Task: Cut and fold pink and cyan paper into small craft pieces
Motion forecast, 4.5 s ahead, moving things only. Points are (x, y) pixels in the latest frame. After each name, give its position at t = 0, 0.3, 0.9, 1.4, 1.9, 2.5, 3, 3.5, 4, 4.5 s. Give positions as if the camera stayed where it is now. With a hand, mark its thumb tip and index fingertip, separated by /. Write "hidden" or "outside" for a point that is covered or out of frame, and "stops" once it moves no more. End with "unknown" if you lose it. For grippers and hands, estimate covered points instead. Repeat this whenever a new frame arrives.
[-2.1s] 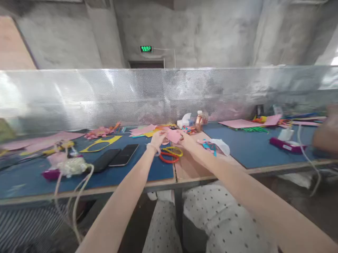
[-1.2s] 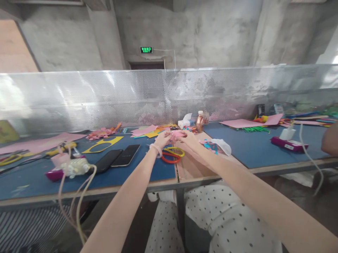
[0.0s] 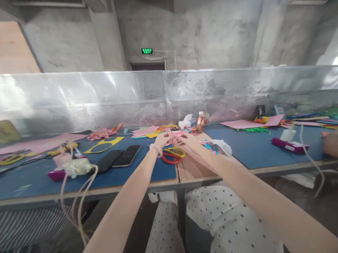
pink paper piece: (176, 134) (176, 134) (176, 134) (175, 134) (176, 135) (176, 135) (176, 135) (176, 135) (176, 135) (174, 128)
left hand: (174, 135)/(175, 135) (174, 135)/(175, 134) (174, 135)/(175, 135) (174, 134)/(175, 134) (173, 132)/(175, 132) (172, 132)/(174, 131) (172, 132)/(174, 131) (172, 132)/(174, 131) (172, 131)/(174, 131) (175, 125)/(173, 129)
right hand: (177, 137)/(176, 137) (178, 134)/(177, 136) (178, 135)/(176, 135) (179, 134)/(177, 134) (180, 132)/(177, 132) (181, 129)/(179, 130) (182, 130)/(179, 130) (182, 130)/(179, 130) (182, 130)/(179, 131) (179, 124)/(176, 125)

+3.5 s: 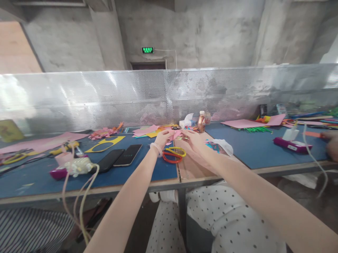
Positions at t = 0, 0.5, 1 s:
pink paper piece: (176, 134) (177, 134) (175, 127)
left hand: (173, 131)/(175, 130) (173, 131)/(175, 131) (176, 124)/(174, 128)
right hand: (183, 129)/(180, 129) (183, 130)/(180, 131) (180, 123)/(177, 125)

